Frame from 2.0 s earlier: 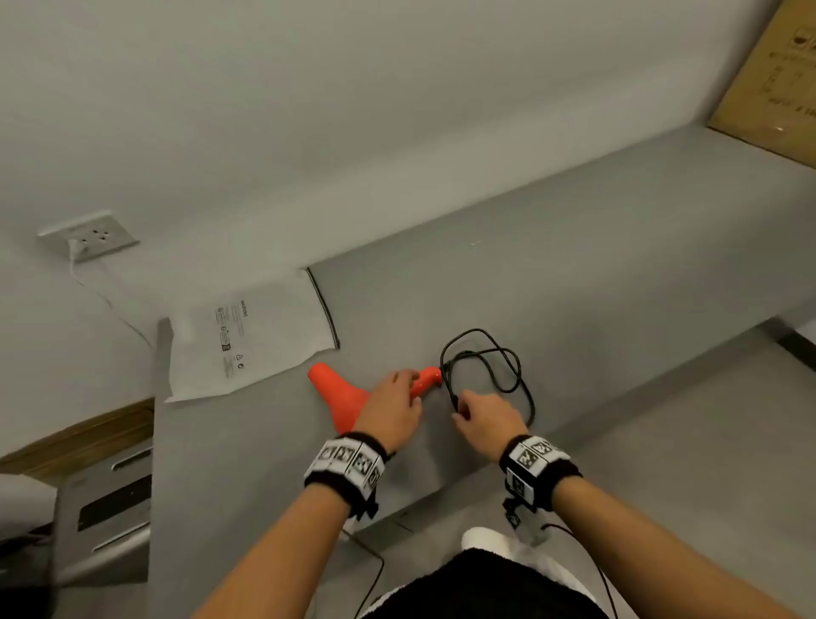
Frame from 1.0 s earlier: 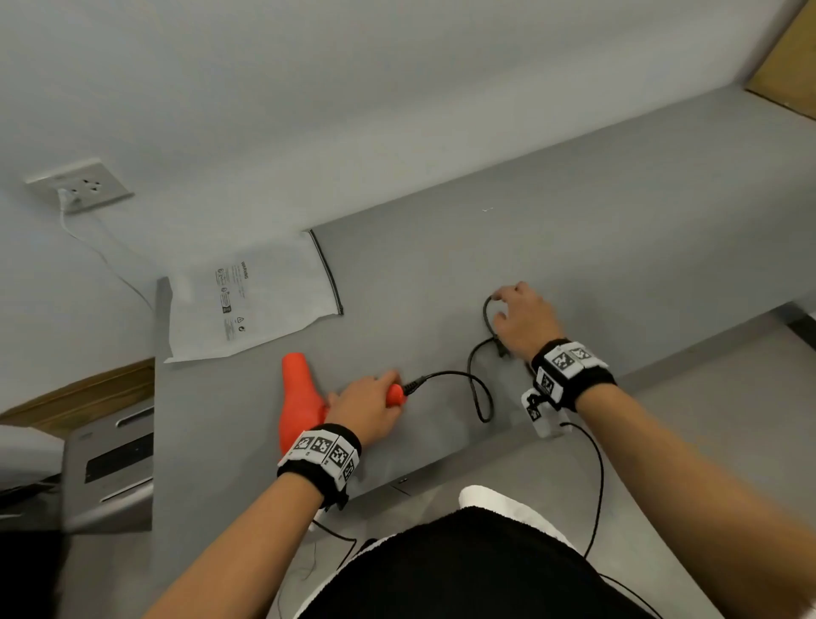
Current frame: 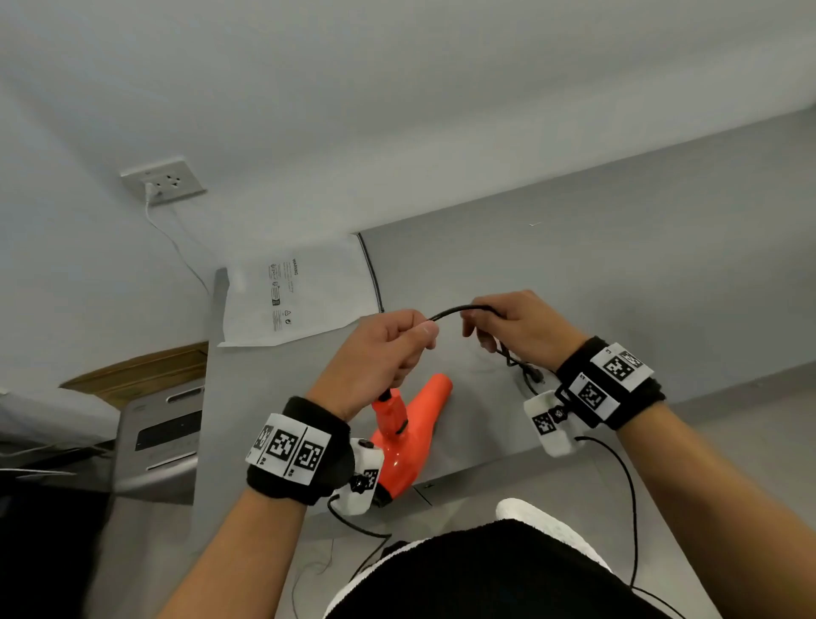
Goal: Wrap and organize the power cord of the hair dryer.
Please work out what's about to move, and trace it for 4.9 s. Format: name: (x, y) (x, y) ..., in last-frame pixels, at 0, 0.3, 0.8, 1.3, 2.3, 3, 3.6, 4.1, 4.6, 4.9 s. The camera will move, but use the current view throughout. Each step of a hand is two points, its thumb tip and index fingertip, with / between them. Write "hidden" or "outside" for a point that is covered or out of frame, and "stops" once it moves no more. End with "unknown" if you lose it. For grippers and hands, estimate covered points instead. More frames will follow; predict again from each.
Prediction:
orange hair dryer: (405, 437) (408, 379) (368, 443) (423, 407) (404, 414) (406, 417) (412, 410) (406, 427) (390, 435) (400, 429)
black power cord: (465, 309) (438, 291) (446, 309) (432, 289) (437, 319) (435, 311) (398, 323) (426, 315) (422, 325) (413, 334)
left hand: (425, 322)/(421, 351) (329, 283)/(337, 309) (349, 293)/(374, 295) (381, 286)/(410, 269) (414, 277)/(426, 254) (423, 303)/(405, 343) (402, 286)/(419, 278) (412, 290)/(442, 309) (414, 314)/(380, 347) (397, 303)/(368, 341)
right hand: (466, 309)/(470, 333) (498, 301)/(515, 329) (510, 332)/(505, 333) (421, 322)/(426, 333) (448, 313)/(437, 300) (434, 290)/(459, 303) (428, 374)/(436, 379) (428, 312)/(425, 300) (435, 302)/(439, 311) (430, 323)/(434, 340)

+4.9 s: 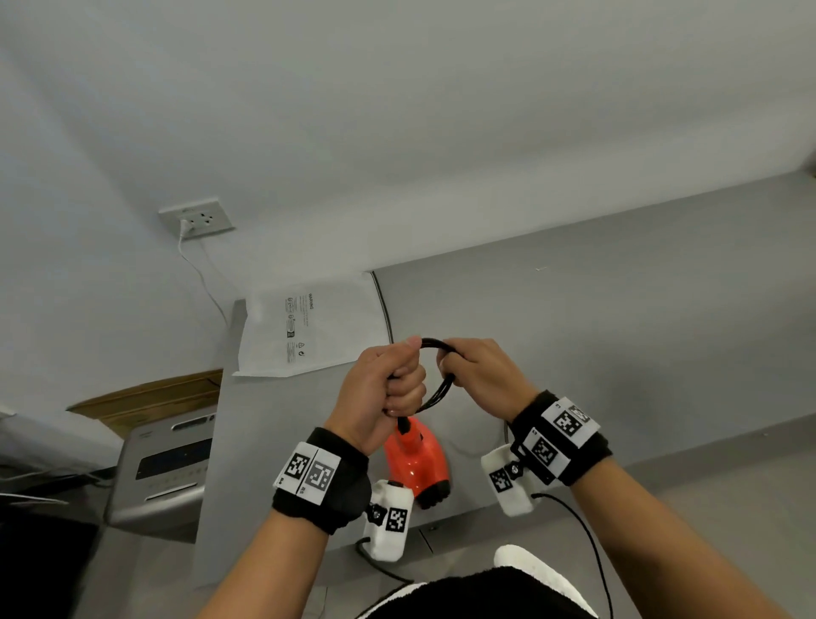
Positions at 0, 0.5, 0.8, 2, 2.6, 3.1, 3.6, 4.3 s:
orange hair dryer: (417, 462) (427, 470) (407, 444) (405, 463) (411, 460) (431, 477) (389, 439) (419, 448)
black power cord: (431, 370) (410, 360) (401, 362) (417, 371) (436, 355) (434, 365) (393, 352) (422, 337)
left hand: (417, 341)/(389, 376) (396, 328)/(412, 354) (407, 333)/(424, 321) (397, 338)/(380, 373) (409, 331)/(396, 363) (408, 332)/(393, 367) (360, 311)/(355, 340) (388, 307)/(400, 338)
right hand: (446, 361)/(450, 377) (430, 390)/(442, 405) (440, 418)/(440, 415) (453, 363)/(455, 378) (445, 355)/(436, 353) (427, 371)/(434, 383) (473, 437)/(488, 449) (427, 368)/(423, 353)

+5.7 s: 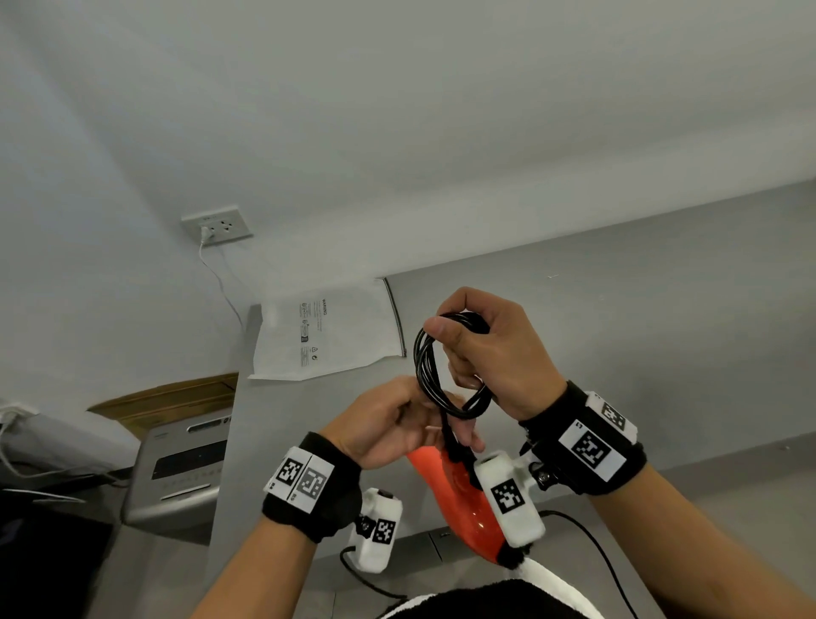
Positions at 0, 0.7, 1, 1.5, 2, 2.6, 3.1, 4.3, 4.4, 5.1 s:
orange hair dryer: (465, 500) (442, 422) (459, 448) (443, 420) (435, 440) (432, 444) (436, 443) (440, 441) stops
black power cord: (449, 364) (461, 326) (458, 336) (453, 343) (450, 352) (443, 350) (437, 370) (453, 357) stops
left hand: (456, 390)/(469, 422) (413, 382)/(432, 380) (403, 370)/(425, 359) (433, 356)/(438, 348) (441, 360)/(418, 354) (442, 364)/(435, 353) (438, 378)/(429, 370) (442, 357)/(445, 356) (440, 358)/(446, 359) (415, 335)/(430, 326)
right hand: (430, 323)/(445, 334) (472, 287)/(482, 287) (460, 299)/(464, 296) (450, 314)/(441, 312) (461, 310)/(451, 310) (453, 334)/(445, 313) (455, 343)/(441, 327) (462, 332)/(450, 325) (463, 336)/(450, 328) (462, 353)/(455, 351)

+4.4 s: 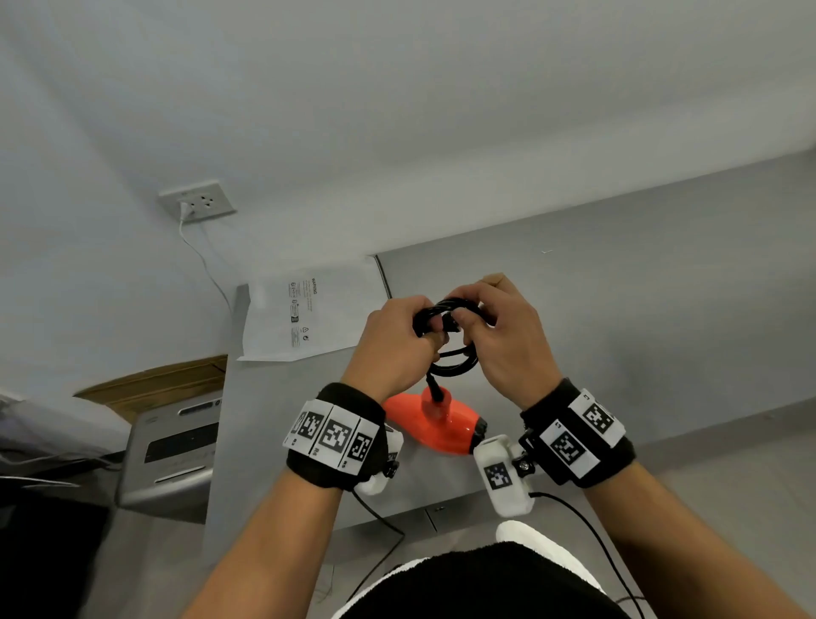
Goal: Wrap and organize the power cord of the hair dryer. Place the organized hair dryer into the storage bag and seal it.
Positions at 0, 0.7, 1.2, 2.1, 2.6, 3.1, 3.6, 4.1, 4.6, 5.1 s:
orange hair dryer: (436, 420) (439, 416) (449, 419) (457, 398) (462, 399) (467, 401) (459, 404) stops
black power cord: (450, 334) (446, 333) (465, 325) (519, 335) (538, 375) stops
translucent white zip bag: (315, 309) (315, 309) (315, 309) (315, 309) (315, 309) (315, 309) (315, 309) (321, 306) (347, 341) (383, 367)
left hand: (435, 335)/(443, 336) (409, 311)/(424, 303) (454, 320)/(461, 284) (454, 402)/(454, 365) (481, 432)/(468, 389) (477, 413)/(461, 379) (376, 364)/(378, 358) (381, 356)/(385, 329) (368, 323)/(372, 317) (381, 314)/(375, 297)
right hand: (460, 311)/(446, 304) (458, 329)/(452, 327) (483, 319)/(482, 278) (531, 327)/(523, 303) (549, 374)/(549, 364) (531, 393)/(533, 387) (537, 529)/(545, 536) unknown

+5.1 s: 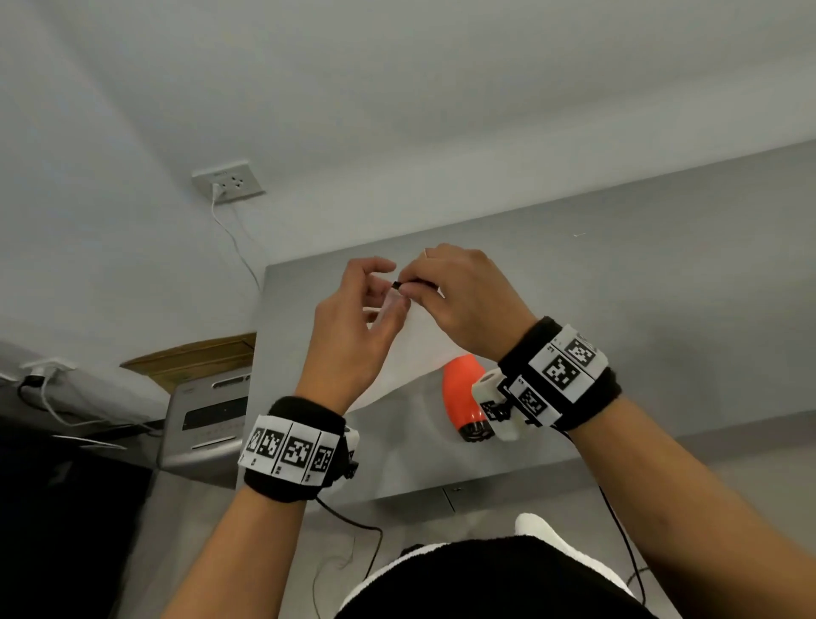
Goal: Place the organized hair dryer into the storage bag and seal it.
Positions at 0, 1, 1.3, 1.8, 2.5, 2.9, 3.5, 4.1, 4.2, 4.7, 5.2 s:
orange hair dryer: (465, 393) (465, 393) (465, 393) (465, 393) (465, 393) (465, 393) (465, 393) (496, 382) (495, 382) (493, 390) (496, 394)
black power cord: (564, 361) (564, 361) (564, 361) (564, 361) (564, 361) (564, 361) (564, 361) (551, 336) (550, 334) (546, 341) (572, 334)
translucent white zip bag: (402, 347) (409, 359) (415, 357) (420, 374) (431, 381) (447, 373) (414, 385) (415, 388) (414, 388) (404, 399) (395, 390)
left hand: (401, 294)/(396, 276) (425, 318)/(420, 310) (410, 316)/(406, 325) (461, 361)/(445, 362) (463, 345)/(453, 361) (425, 337)/(426, 339) (465, 362)/(469, 359) (465, 372)/(475, 366) (465, 374)/(474, 363) (453, 380)/(463, 360) (435, 371)/(439, 361)
right hand: (407, 282)/(404, 288) (434, 320)/(440, 319) (467, 317)/(468, 317) (502, 291)/(498, 286) (479, 322)/(489, 338) (529, 321)/(529, 333) (580, 374)/(603, 384) (550, 342)/(574, 356) (553, 337)/(581, 343) (545, 345)/(546, 339) (533, 356)/(541, 347)

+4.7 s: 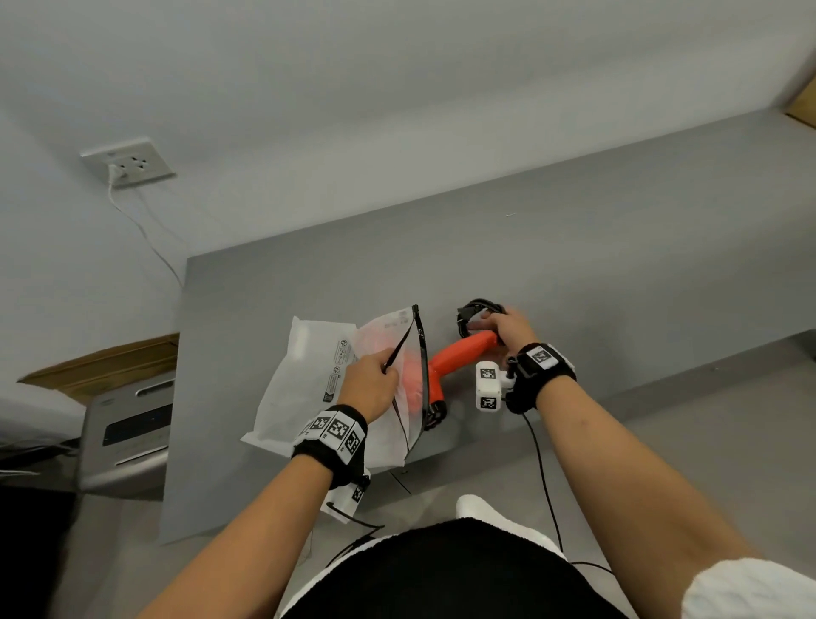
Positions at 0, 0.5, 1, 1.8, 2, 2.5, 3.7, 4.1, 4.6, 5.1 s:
orange hair dryer: (426, 370) (420, 371) hidden (362, 292) (366, 313) (377, 378) (339, 340) (346, 355) (351, 423) (355, 434)
black power cord: (479, 318) (500, 309) (534, 270) (506, 272) (474, 276) (429, 300) (454, 332) (436, 328) (411, 321) (386, 324)
translucent white zip bag: (342, 388) (332, 379) (288, 358) (365, 300) (362, 303) (382, 385) (382, 344) (389, 360) (385, 387) (376, 375)
left hand: (391, 364)/(401, 344) (372, 356)/(377, 347) (345, 329)/(347, 322) (413, 291)/(417, 275) (402, 272)/(407, 263) (411, 284)/(415, 283) (433, 364)/(427, 365) (460, 390)/(443, 402) (410, 279)/(408, 281) (373, 251)/(381, 259)
right hand: (481, 323)/(481, 317) (467, 334)/(475, 325) (509, 306)/(514, 290) (441, 305)/(464, 290) (420, 329)/(438, 308) (418, 357)/(407, 329) (448, 328)/(438, 321) (441, 336)/(434, 330) (414, 353)/(401, 348) (411, 349)/(401, 361)

